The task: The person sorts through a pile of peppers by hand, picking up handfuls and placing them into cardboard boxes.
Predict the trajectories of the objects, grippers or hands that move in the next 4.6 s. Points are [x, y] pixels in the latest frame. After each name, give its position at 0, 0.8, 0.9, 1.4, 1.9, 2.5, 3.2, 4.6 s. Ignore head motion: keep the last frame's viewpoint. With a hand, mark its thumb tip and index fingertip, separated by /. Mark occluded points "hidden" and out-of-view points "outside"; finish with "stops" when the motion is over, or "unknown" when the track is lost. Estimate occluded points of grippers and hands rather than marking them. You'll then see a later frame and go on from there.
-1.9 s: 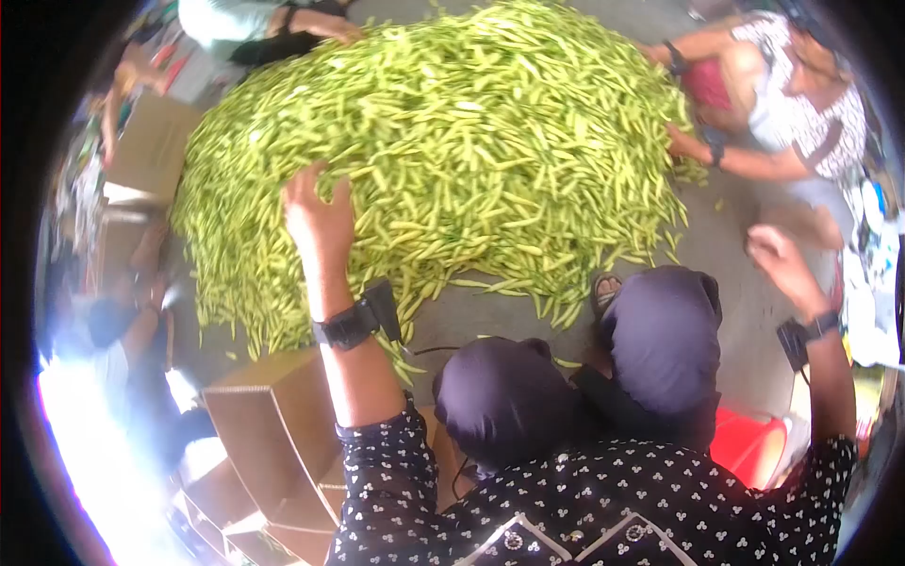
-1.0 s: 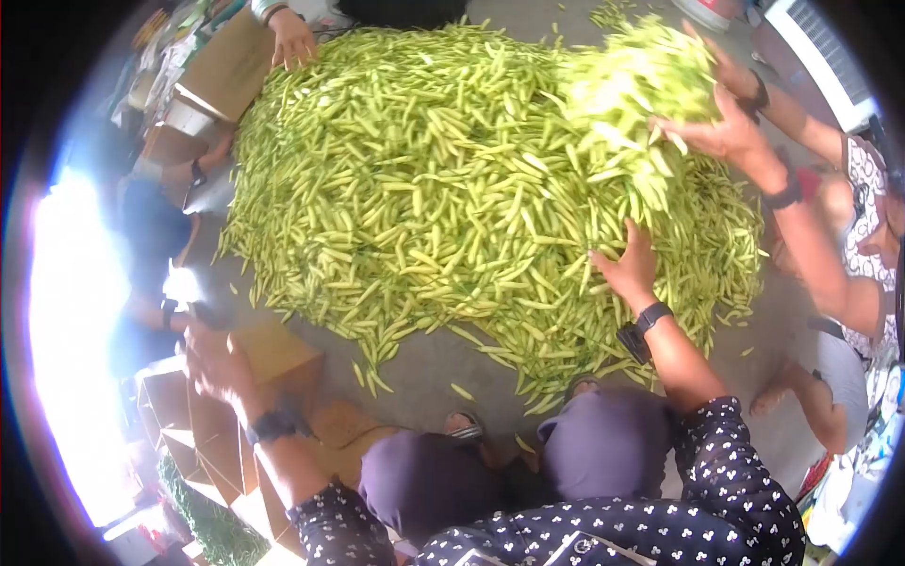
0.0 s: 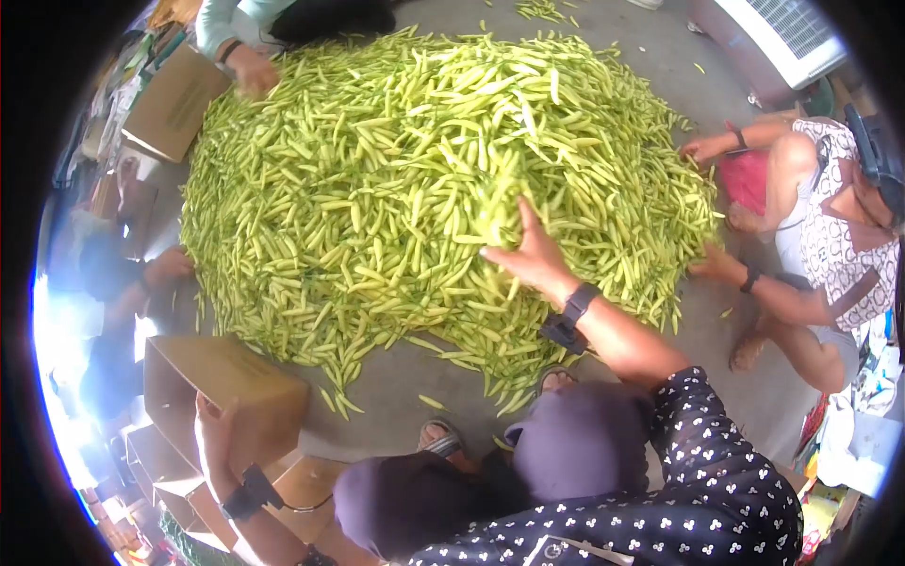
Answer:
open cardboard box: [223, 400] [209, 390] [212, 387] [205, 405] [215, 419] stops
single pale green pepper: hidden [583, 150] [591, 154] [583, 203] hidden hidden hidden hidden
handful of light green peppers: hidden hidden hidden hidden hidden hidden [376, 286] [213, 301]
left hand: [228, 404]/[210, 388] [243, 426]/[227, 414] [244, 426]/[227, 414] [218, 429]/[211, 421] [227, 388]/[195, 372] [329, 315]/[291, 315] [330, 309]/[287, 304] [196, 361]/[175, 311]
right hand: [485, 254]/[525, 210] [581, 162]/[583, 149] [588, 159]/[586, 154] [588, 196]/[581, 195] [479, 221]/[493, 194] [436, 247]/[489, 201] [400, 230]/[426, 180] [184, 354]/[169, 309]

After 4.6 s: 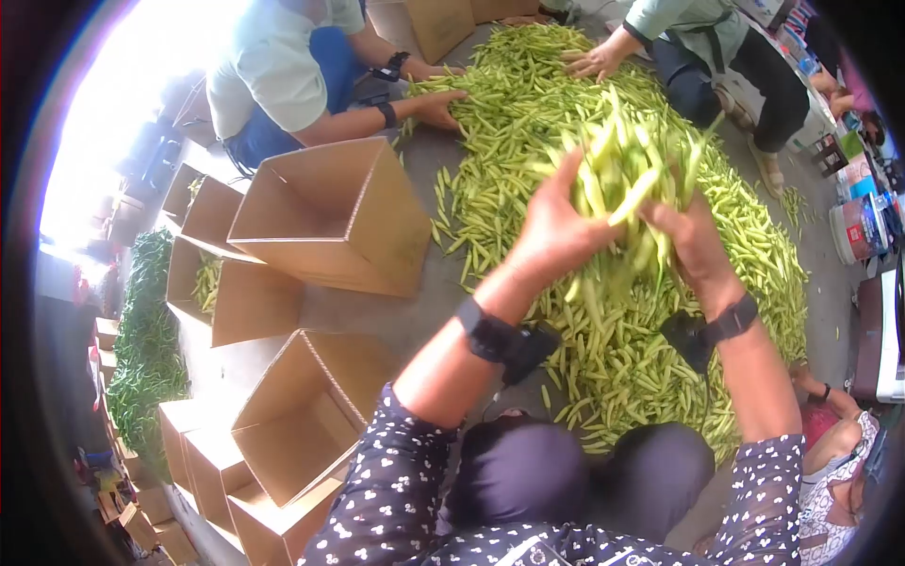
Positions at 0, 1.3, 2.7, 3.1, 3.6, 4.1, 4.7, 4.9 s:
open cardboard box: [332, 216] [344, 243] [383, 235] stops
open cardboard box: [311, 410] [311, 410] [72, 205] [658, 8] [658, 8] [658, 8] [658, 8] hidden
open cardboard box: [283, 521] [283, 521] [283, 521] [283, 521] [283, 521] [229, 498] hidden [704, 26]
handful of light green peppers: [622, 191] hidden hidden hidden [392, 260] stops
left hand: [634, 217]/[598, 152] [396, 235]/[397, 225] [582, 323]/[563, 263] [529, 168]/[510, 90] [268, 515]/[228, 512] [243, 502]/[240, 493] unknown
right hand: [641, 204]/[631, 156] [590, 210]/[589, 206] [638, 269]/[632, 259] [631, 256]/[630, 240] [584, 258]/[580, 243] [545, 302]/[546, 287] [587, 285]/[583, 273] [604, 280]/[602, 267]

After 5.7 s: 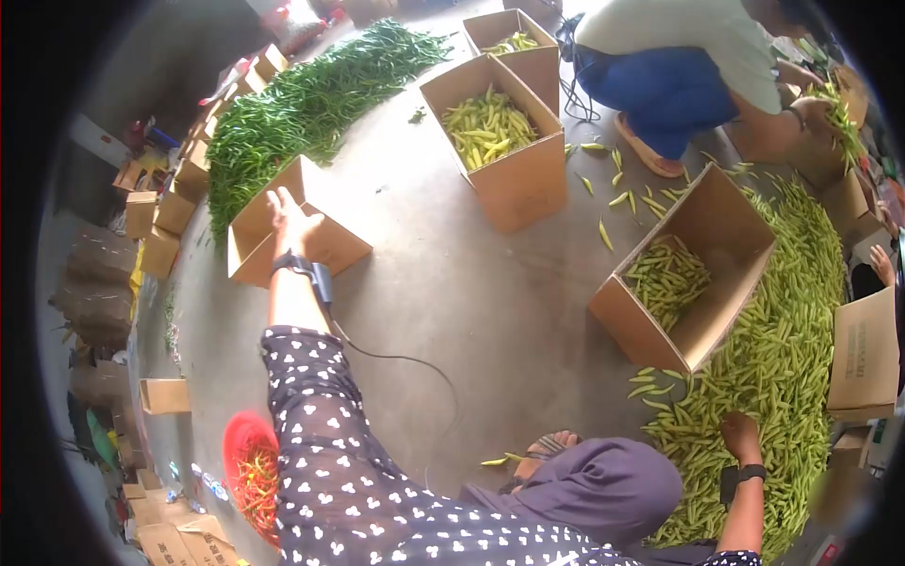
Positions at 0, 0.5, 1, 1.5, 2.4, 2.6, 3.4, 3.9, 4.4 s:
open cardboard box: [294, 226] [341, 233] [475, 334] [552, 335] [600, 360] stops
handful of light green peppers: hidden hidden hidden hidden hidden hidden [695, 481] [692, 483] [726, 475]
left hand: [320, 218]/[279, 187] [353, 270]/[348, 271] [440, 447]/[444, 449] [539, 460]/[540, 451] [713, 508]/[737, 495] [681, 505]/[701, 490] [686, 482]/[705, 435] [689, 502]/[703, 465] [712, 513]/[735, 470]
right hand: [723, 420]/[728, 413] [787, 424]/[791, 413] [773, 465]/[777, 454] [715, 470]/[722, 459] [709, 510]/[728, 513] [707, 507]/[728, 508] [704, 504]/[726, 499] [707, 503]/[720, 493] [728, 509]/[743, 491]

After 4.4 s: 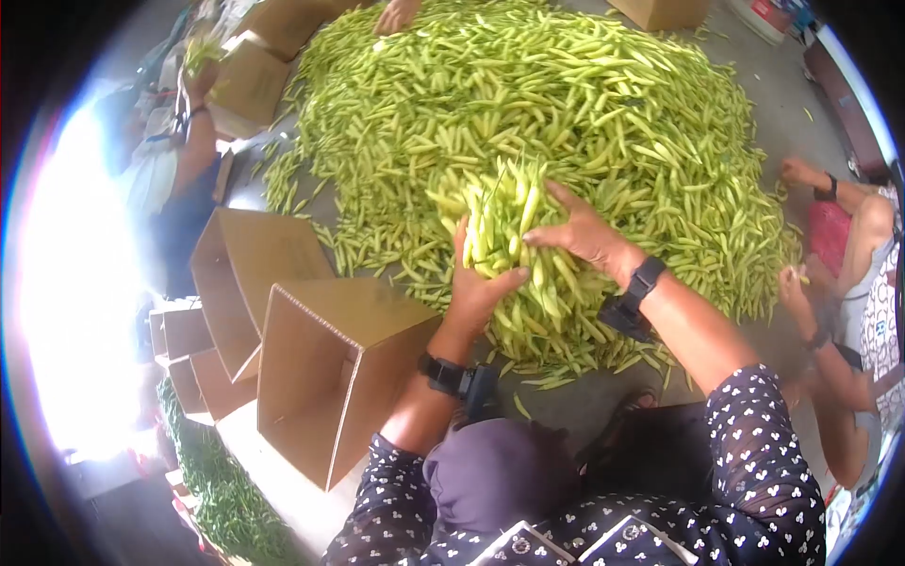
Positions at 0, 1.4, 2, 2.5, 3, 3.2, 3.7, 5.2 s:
handful of light green peppers: [502, 219] [346, 366] [346, 366] [346, 366] [346, 366] hidden hidden hidden
handful of light green peppers: hidden hidden [557, 322] [554, 303] [419, 237] [247, 345] [337, 370] [337, 370]
left hand: [525, 274]/[475, 217] [491, 338]/[477, 301] [559, 342]/[515, 280] [558, 329]/[525, 268] [437, 340]/[336, 267] [300, 414]/[202, 395] [299, 408]/[292, 402] [467, 55]/[423, 48]
right hand: [526, 241]/[541, 185] [680, 232]/[701, 231] [602, 292]/[646, 310] [573, 282]/[585, 274] [418, 285]/[430, 194] [247, 425]/[195, 312] [365, 290]/[362, 272] [654, 214]/[671, 255]

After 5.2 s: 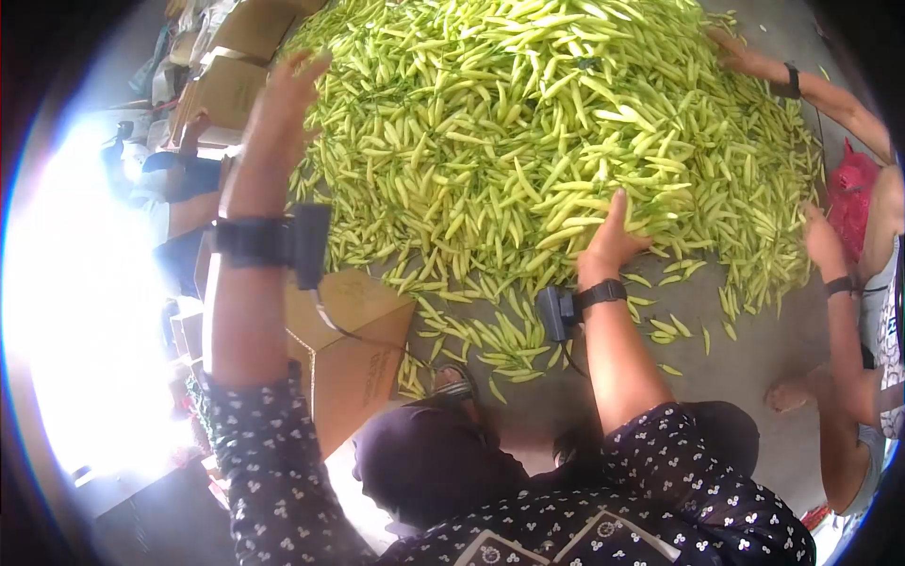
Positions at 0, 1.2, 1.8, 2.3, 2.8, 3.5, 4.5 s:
handful of light green peppers: hidden [522, 229] [527, 231] [435, 181] [258, 349] [315, 367] [315, 367]
handful of light green peppers: hidden hidden hidden hidden hidden [478, 315] [492, 275]
left hand: [344, 72]/[323, 66] [457, 212]/[424, 214] [483, 249]/[460, 219] [378, 301]/[336, 233] [265, 422]/[248, 404] [391, 412]/[394, 395] [476, 311]/[443, 251]
right hand: [621, 192]/[652, 235] [544, 201]/[578, 193] [531, 212]/[530, 206] [415, 235]/[429, 186] [234, 412]/[219, 379] [627, 256]/[658, 248] [497, 256]/[524, 229]

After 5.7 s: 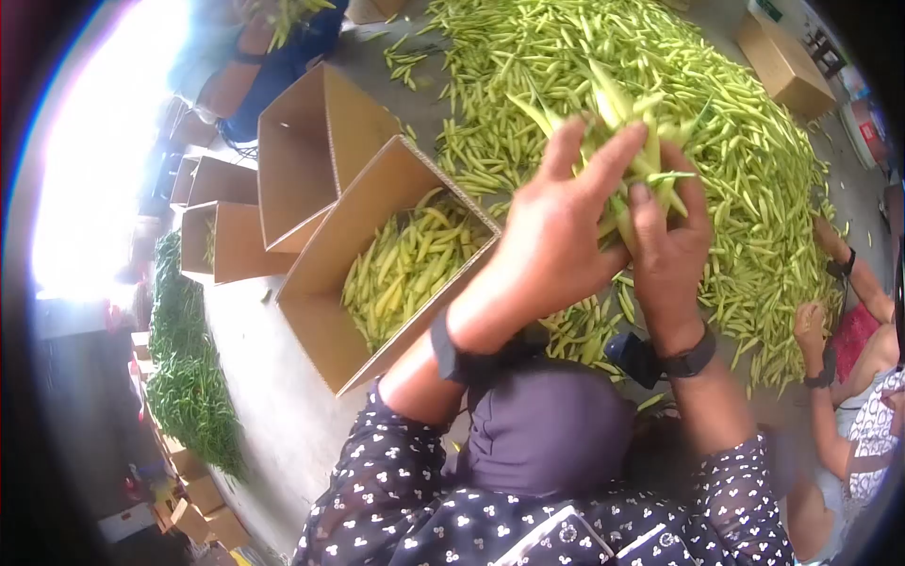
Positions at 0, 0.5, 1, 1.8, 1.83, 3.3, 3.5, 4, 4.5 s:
handful of light green peppers: [619, 156] [406, 266] [406, 266] [406, 266] [406, 266] [406, 266] [406, 266] [406, 266] hidden
handful of light green peppers: hidden hidden hidden hidden hidden [598, 262] [603, 265] [576, 121] [377, 272]
left hand: [614, 234]/[631, 132] [348, 328]/[338, 294] [429, 402]/[427, 403] [406, 379]/[399, 381] [418, 372]/[410, 371] [597, 283]/[591, 221] [602, 288]/[599, 231] [574, 226]/[556, 116] [350, 345]/[327, 302]
right hand: [626, 190]/[646, 148] [479, 254]/[457, 213] [571, 358]/[564, 347] [643, 283]/[658, 254] [643, 286]/[662, 258] [600, 247]/[633, 232] [608, 246]/[623, 241] [597, 165]/[621, 116] [435, 203]/[435, 157]

